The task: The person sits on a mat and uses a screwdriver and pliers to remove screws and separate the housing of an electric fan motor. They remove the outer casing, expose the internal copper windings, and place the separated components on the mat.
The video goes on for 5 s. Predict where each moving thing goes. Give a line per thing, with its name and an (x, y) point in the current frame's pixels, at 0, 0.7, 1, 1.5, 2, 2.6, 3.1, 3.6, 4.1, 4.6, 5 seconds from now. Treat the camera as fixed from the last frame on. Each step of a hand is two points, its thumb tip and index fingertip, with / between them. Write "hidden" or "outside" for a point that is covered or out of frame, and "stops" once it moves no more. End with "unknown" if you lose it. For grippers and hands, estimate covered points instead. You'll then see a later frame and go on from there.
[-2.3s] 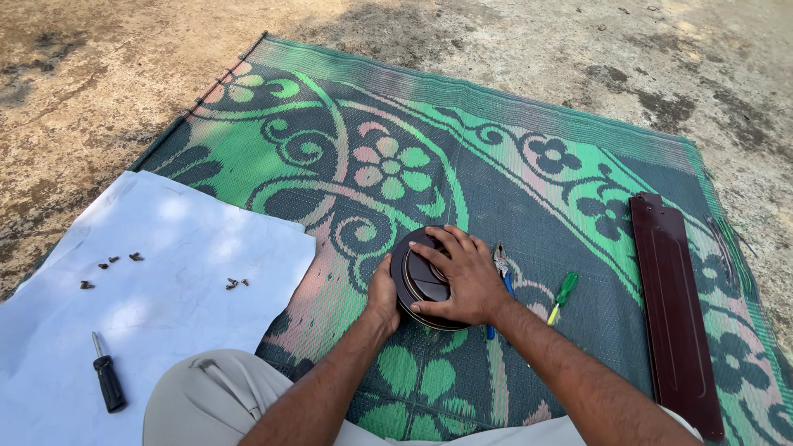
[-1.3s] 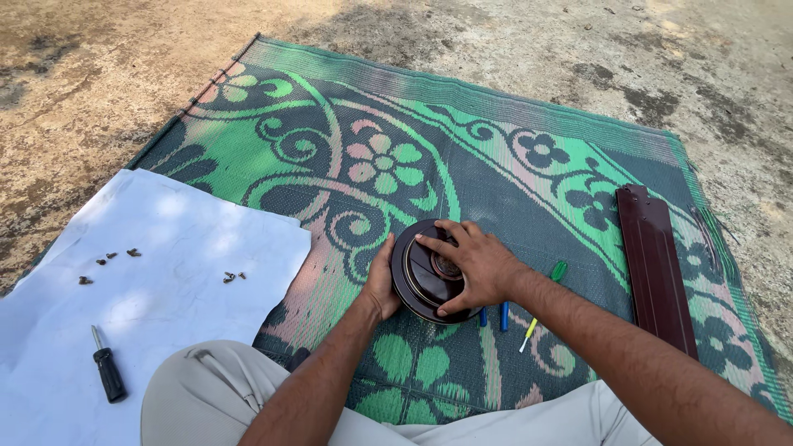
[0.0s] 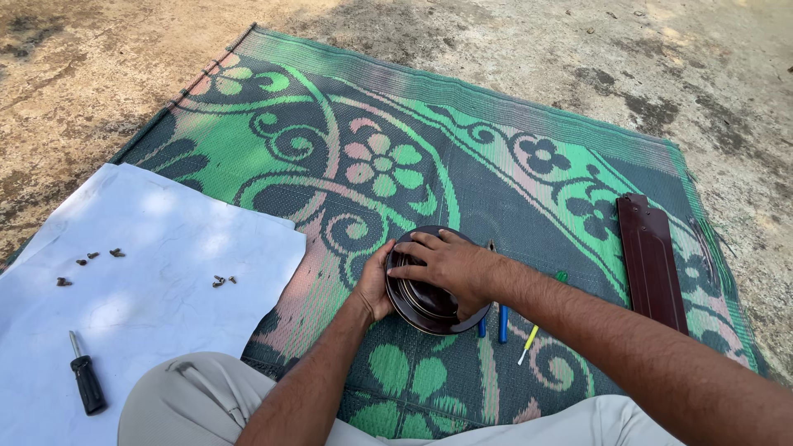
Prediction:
right hand: (464, 324)/(390, 271) (448, 317)/(415, 239) (413, 302)/(421, 228) (415, 294)/(436, 222) (419, 293)/(438, 227) (442, 316)/(418, 229) (433, 304)/(431, 224) (427, 307)/(428, 228) (425, 293)/(434, 224) (439, 311)/(425, 227) (432, 305)/(426, 227)

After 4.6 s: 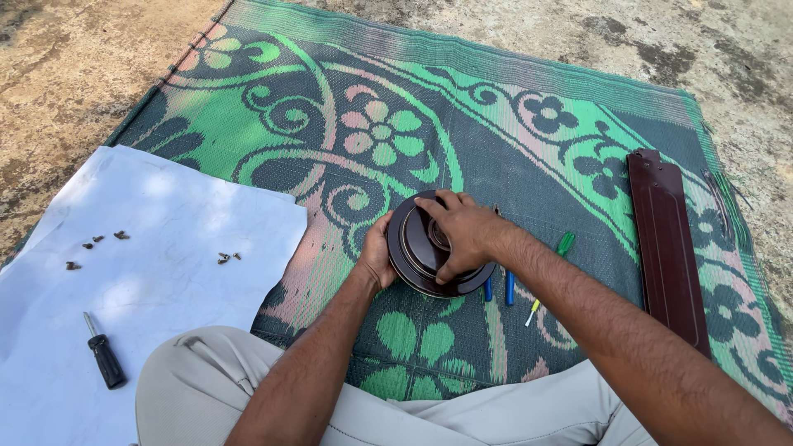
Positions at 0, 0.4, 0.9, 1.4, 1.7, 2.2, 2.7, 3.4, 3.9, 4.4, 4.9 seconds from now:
right hand: (440, 283)/(423, 199) (432, 278)/(424, 200) (445, 289)/(413, 204) (451, 290)/(406, 212) (438, 281)/(420, 200) (455, 291)/(410, 207) (456, 293)/(409, 209) (432, 284)/(422, 201) (436, 285)/(418, 201) (441, 280)/(428, 198) (446, 279)/(430, 197)

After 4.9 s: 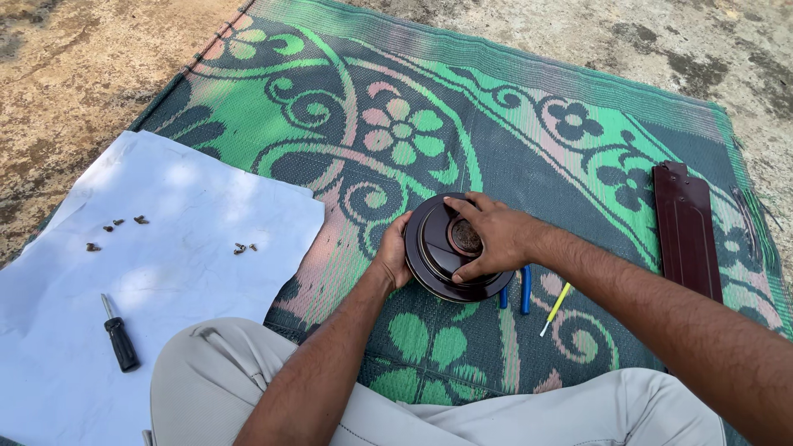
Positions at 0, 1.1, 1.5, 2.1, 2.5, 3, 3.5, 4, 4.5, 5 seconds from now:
round maroon fan motor: (460, 247) (461, 246) (462, 245) (474, 250) (485, 247) (482, 253) (479, 250) (480, 246) (478, 244) (461, 234)
left hand: (407, 212)/(437, 219) (408, 211)/(439, 217) (408, 211)/(438, 221) (432, 203)/(459, 219) (473, 181)/(475, 199) (486, 185)/(467, 203) (487, 186)/(465, 203) (486, 183)/(464, 200) (484, 182)/(463, 197) (419, 190)/(444, 209)
right hand: (463, 283)/(450, 199) (455, 285)/(441, 195) (510, 202)/(517, 196) (520, 241)/(494, 236) (495, 240)/(470, 244) (483, 247)/(458, 246) (481, 249)/(456, 253) (482, 247)/(461, 251) (477, 248)/(461, 250) (499, 222)/(473, 222)

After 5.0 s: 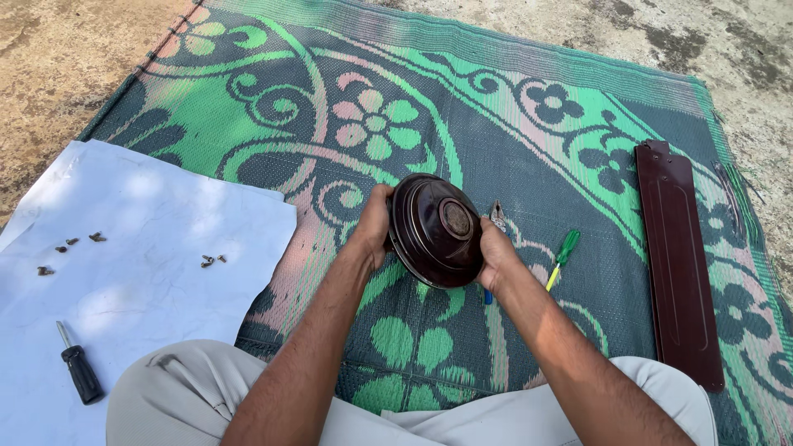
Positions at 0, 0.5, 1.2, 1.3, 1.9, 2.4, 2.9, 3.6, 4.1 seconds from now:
left hand: (390, 188)/(418, 206) (376, 211)/(407, 207) stops
right hand: (476, 216)/(450, 216) (469, 189)/(476, 185) (430, 228)/(444, 186) (424, 237)/(435, 189) (421, 262)/(434, 181) (441, 278)/(411, 186) (443, 275)/(420, 182) (446, 271)/(418, 183) (427, 268)/(431, 178)

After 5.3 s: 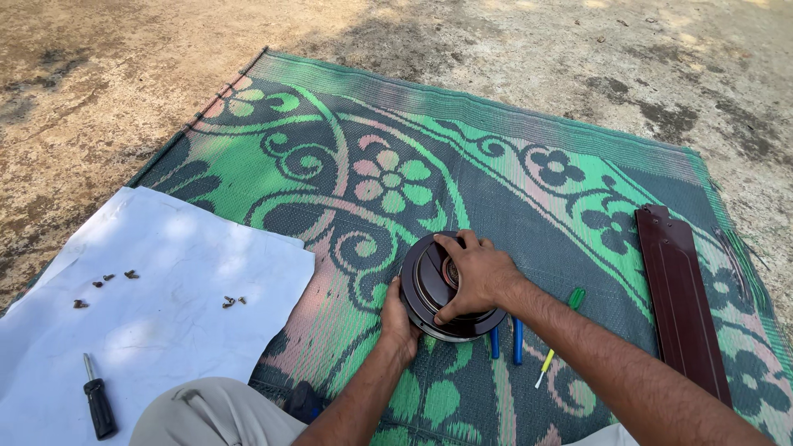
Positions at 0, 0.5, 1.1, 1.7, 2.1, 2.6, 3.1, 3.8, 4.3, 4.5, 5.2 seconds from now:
round maroon fan motor: (452, 286) (453, 286) (454, 287) (450, 287) (448, 285) (445, 286) (447, 285) (447, 286) (442, 286) (442, 285) (435, 264)
left hand: (394, 278)/(419, 276) (394, 274)/(420, 277) (395, 259)/(419, 267) (391, 266)/(416, 272) (389, 262)/(388, 269) (417, 251)/(413, 264) (419, 250)/(418, 262) (409, 250)/(402, 274) (425, 260)/(406, 269) (424, 258)/(407, 270) (389, 241)/(404, 254)
right hand: (443, 322)/(442, 236) (445, 326)/(440, 239) (444, 325)/(446, 236) (439, 320)/(442, 236) (438, 321)/(436, 237) (435, 314)/(439, 235) (482, 263)/(485, 269) (483, 263)/(485, 273) (479, 265)/(488, 281) (476, 263)/(481, 279) (441, 240)/(454, 252)

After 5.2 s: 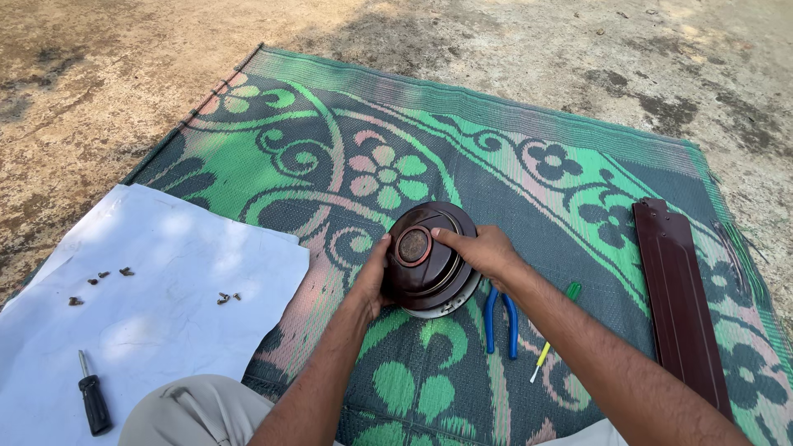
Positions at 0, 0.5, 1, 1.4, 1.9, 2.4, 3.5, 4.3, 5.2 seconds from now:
round maroon fan motor: (431, 259) (421, 257) (435, 262) (428, 251) (416, 281) (428, 306) (431, 311) (437, 311) (440, 312)
left hand: (385, 237)/(400, 250) (366, 251)/(399, 247) (375, 249)/(390, 250) (356, 232)/(387, 229) (372, 234)/(388, 233) (389, 275)/(398, 252) (388, 266)/(405, 262) (386, 269)/(402, 268) (396, 268)/(395, 272)
right hand: (436, 234)/(450, 247) (412, 258)/(443, 239) (439, 260)/(471, 210) (441, 278)/(458, 216) (444, 326)/(444, 305) (463, 337)/(456, 327) (420, 349)/(457, 267) (428, 350)/(452, 268) (456, 319)/(475, 284)

